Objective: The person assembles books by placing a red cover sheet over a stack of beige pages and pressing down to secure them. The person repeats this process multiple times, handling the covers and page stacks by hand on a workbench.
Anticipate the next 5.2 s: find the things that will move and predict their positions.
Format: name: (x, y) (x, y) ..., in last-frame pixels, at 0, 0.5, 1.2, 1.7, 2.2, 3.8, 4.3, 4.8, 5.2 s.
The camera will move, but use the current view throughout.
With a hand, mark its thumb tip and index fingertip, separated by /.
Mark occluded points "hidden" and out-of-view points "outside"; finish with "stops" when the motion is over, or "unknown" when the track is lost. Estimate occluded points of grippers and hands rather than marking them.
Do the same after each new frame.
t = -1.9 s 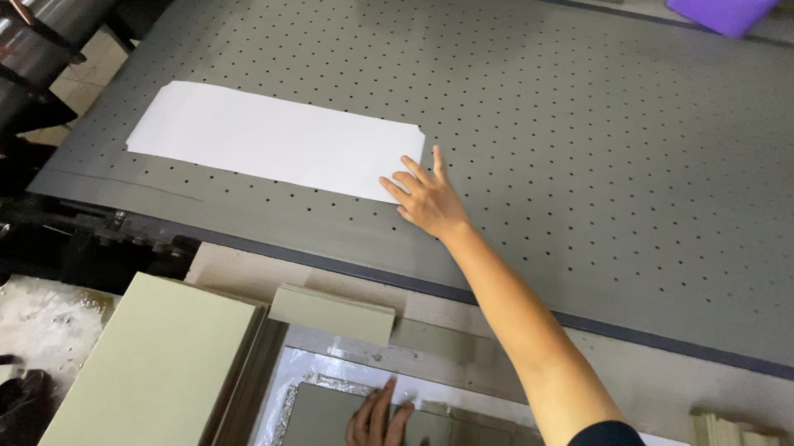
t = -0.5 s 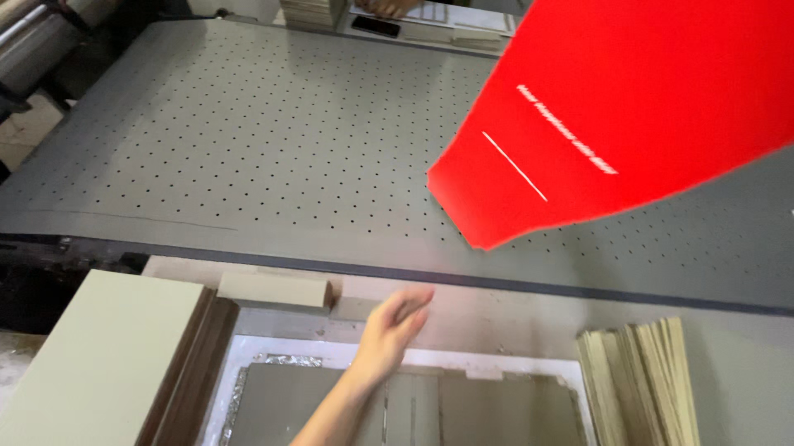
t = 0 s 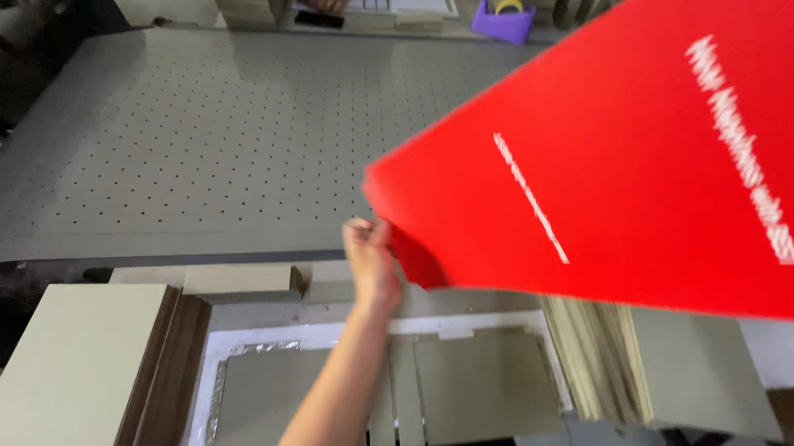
red cover sheet with white back: (645, 186) (394, 411) (382, 399) (385, 396) (385, 395) (383, 382) (380, 379) (395, 388) (387, 386)
left hand: (385, 222)/(371, 232) (118, 382)/(110, 366) (196, 397)/(206, 366) (206, 394)/(215, 365) (206, 396)/(216, 367) (223, 393)/(237, 365) (222, 391)/(236, 363) (226, 392)/(229, 362) (260, 370)/(263, 346)

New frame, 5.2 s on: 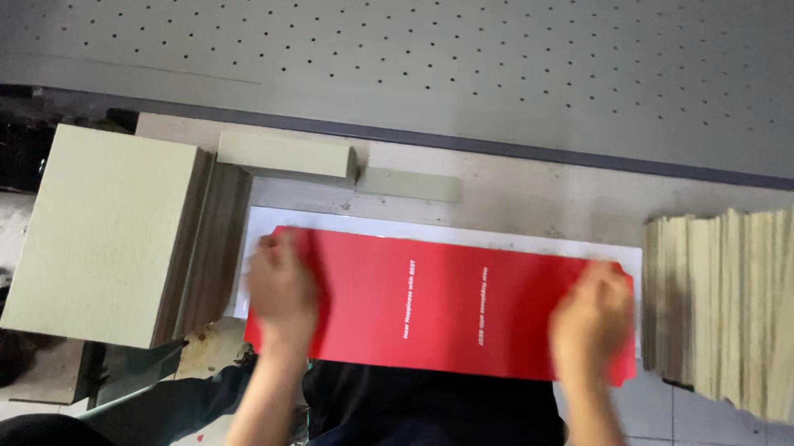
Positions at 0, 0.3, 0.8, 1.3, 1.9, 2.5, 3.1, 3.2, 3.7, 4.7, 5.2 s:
left hand: (302, 257)/(305, 232) (409, 269)/(402, 231) (370, 269)/(361, 241) (453, 276)/(454, 240) (469, 288)/(483, 258) (428, 275)/(436, 235) (440, 278)/(441, 238) (443, 285)/(443, 244) (448, 367)/(446, 315) (442, 267)/(438, 226) (437, 267)/(438, 225)
right hand: (584, 288)/(585, 263) (468, 272)/(486, 236) (522, 274)/(557, 252) (458, 305)/(481, 272) (436, 334)/(480, 290) (419, 263)/(454, 218) (413, 340)/(449, 290) (447, 309)/(476, 268) (454, 213)/(493, 186) (441, 297)/(475, 266) (433, 240)/(462, 203)

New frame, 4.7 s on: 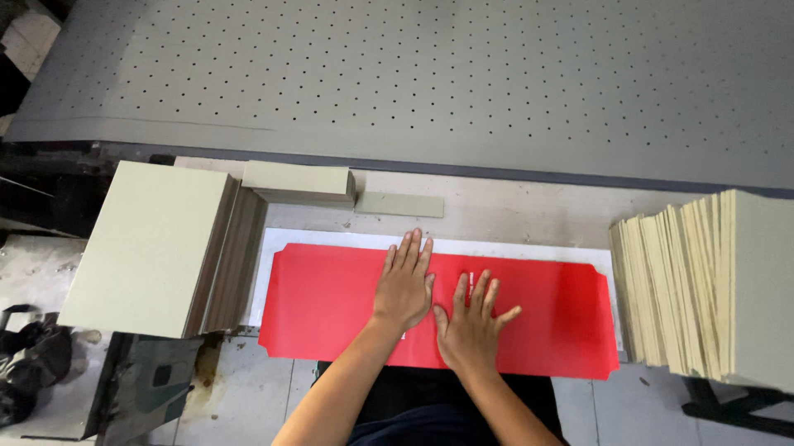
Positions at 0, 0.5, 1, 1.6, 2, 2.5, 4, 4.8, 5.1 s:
red cover sheet with white back: (438, 310) (438, 310) (438, 310) (438, 308) (450, 269) (442, 233) (456, 106) stops
large beige cardboard panel: hidden hidden hidden hidden hidden (343, 235) (378, 106) stops
large beige cardboard panel: hidden hidden hidden hidden hidden (532, 239) (535, 108) stops
narrow beige cardboard strip: hidden hidden hidden hidden hidden (429, 236) (446, 107) stops
narrow beige cardboard strip: hidden hidden hidden hidden (459, 312) (459, 312) (493, 228) (467, 97) (467, 99)
left hand: (434, 276)/(429, 242) (430, 277)/(429, 241) (428, 272)/(415, 230) (308, 347)/(317, 341) (285, 281)/(284, 274) (274, 241)/(275, 229) (358, 286)/(356, 268) (357, 290)/(358, 274) (358, 289)/(358, 274)
right hand: (436, 307)/(465, 277) (425, 254)/(448, 221) (444, 350)/(465, 296) (552, 359)/(543, 366) (588, 290)/(593, 297) (591, 246)/(597, 245) (538, 251)/(530, 251) (481, 117)/(482, 120) (480, 118)/(480, 122)

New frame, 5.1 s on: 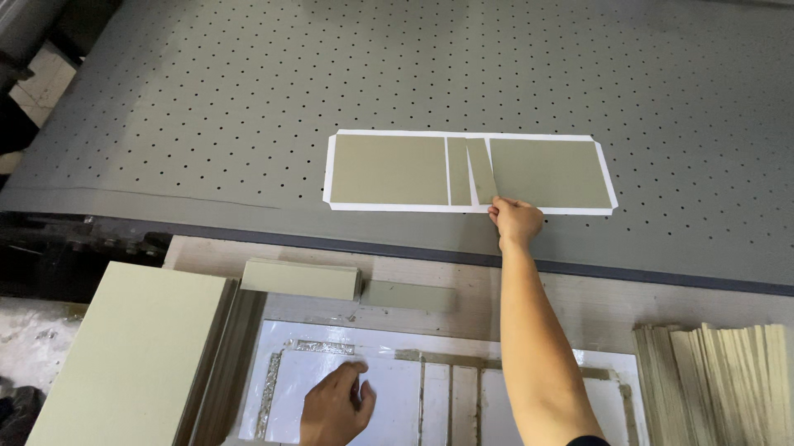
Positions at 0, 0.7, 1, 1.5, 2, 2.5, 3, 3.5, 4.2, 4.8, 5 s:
right hand: (496, 198)/(496, 201) (493, 198)/(493, 202) (492, 200)/(493, 201) (493, 202)/(494, 205) (513, 201)/(514, 204) (574, 374)/(602, 334) outside/(472, 430) (464, 431)/(477, 391) outside/(475, 425) outside/(475, 412) outside/(474, 418)

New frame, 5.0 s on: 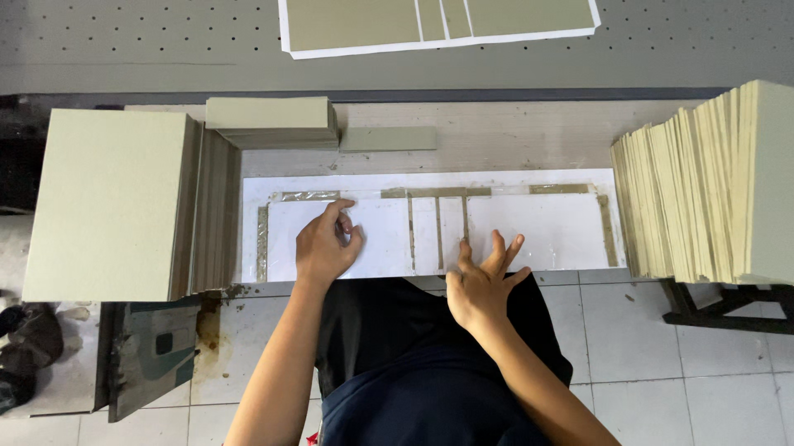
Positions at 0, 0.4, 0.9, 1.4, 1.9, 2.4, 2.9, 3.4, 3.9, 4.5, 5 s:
left hand: (356, 232)/(353, 206) (356, 232)/(353, 206) (374, 240)/(358, 202) (463, 251)/(426, 191) (465, 241)/(427, 188) (466, 242)/(421, 194) (469, 238)/(423, 198) (461, 240)/(403, 192) (463, 242)/(405, 193) (467, 238)/(409, 197) (474, 236)/(413, 200)
right hand: (455, 276)/(462, 245) (459, 270)/(465, 241) (497, 248)/(510, 224) (534, 211)/(570, 190) (530, 211)/(564, 189) (530, 212)/(564, 189) (532, 210)/(566, 189) stops

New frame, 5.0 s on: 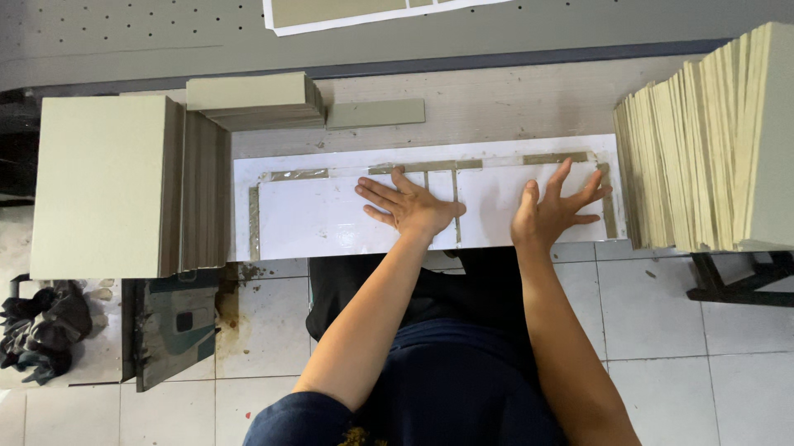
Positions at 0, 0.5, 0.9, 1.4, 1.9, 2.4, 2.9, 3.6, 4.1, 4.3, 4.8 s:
left hand: (465, 210)/(401, 175) (445, 214)/(397, 169) (408, 208)/(422, 207) (412, 244)/(414, 236) (440, 258)/(433, 255) (428, 257)/(433, 256) (443, 240)/(421, 244) (435, 260)/(455, 215) (446, 261)/(453, 213) (448, 254)/(454, 204) (450, 276)/(455, 221)

